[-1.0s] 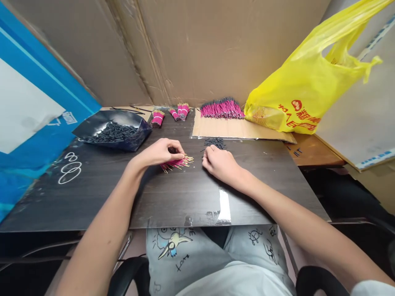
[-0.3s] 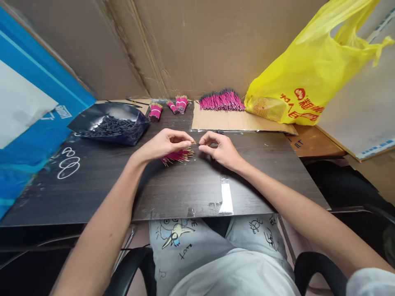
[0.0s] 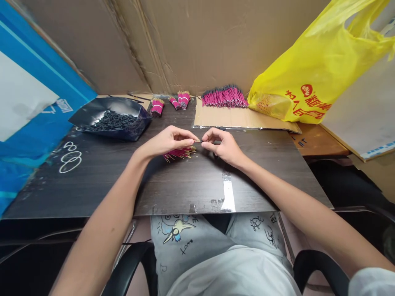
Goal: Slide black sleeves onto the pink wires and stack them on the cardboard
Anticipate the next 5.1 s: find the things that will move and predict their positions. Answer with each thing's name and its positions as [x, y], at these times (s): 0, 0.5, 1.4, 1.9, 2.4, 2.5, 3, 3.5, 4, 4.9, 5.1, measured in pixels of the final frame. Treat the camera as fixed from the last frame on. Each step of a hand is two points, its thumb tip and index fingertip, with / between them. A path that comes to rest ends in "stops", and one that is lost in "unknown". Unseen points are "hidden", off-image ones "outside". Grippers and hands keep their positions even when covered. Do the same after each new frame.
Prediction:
left hand: [198, 145]/[200, 145] [199, 145]/[196, 147] [204, 149]/[201, 150] [205, 149]/[199, 149] [198, 136]/[194, 137] [199, 137]/[194, 138] [200, 142]/[195, 143] [201, 142]/[195, 144] [201, 142]/[196, 144] [204, 146]/[199, 147] [204, 148]/[200, 148]
right hand: [202, 145]/[204, 143] [203, 147]/[205, 144] [203, 148]/[203, 143] [202, 148]/[203, 144] [207, 140]/[205, 141] [207, 139]/[205, 140] [205, 139]/[204, 141] [205, 140]/[203, 141] [206, 141]/[204, 142] [200, 144]/[202, 144] [199, 145]/[203, 144]

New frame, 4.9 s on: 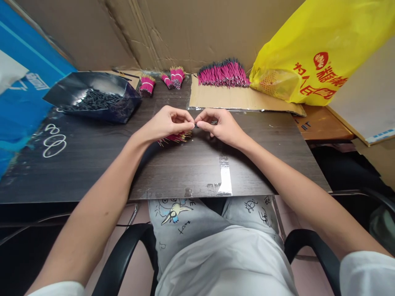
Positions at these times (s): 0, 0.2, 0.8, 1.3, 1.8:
pink wire: [193, 124] [194, 125] [194, 120] [194, 117] [193, 108]
small black sleeve: [196, 124] [197, 126] [197, 120] [196, 117] [195, 106]
left hand: [198, 129]/[193, 130] [198, 130]/[194, 131] [199, 124]/[191, 128] [200, 122]/[193, 126] [199, 111]/[194, 119]
right hand: [194, 125]/[196, 127] [192, 127]/[198, 127] [194, 119]/[197, 121] [195, 113]/[197, 119] [186, 120]/[194, 123]

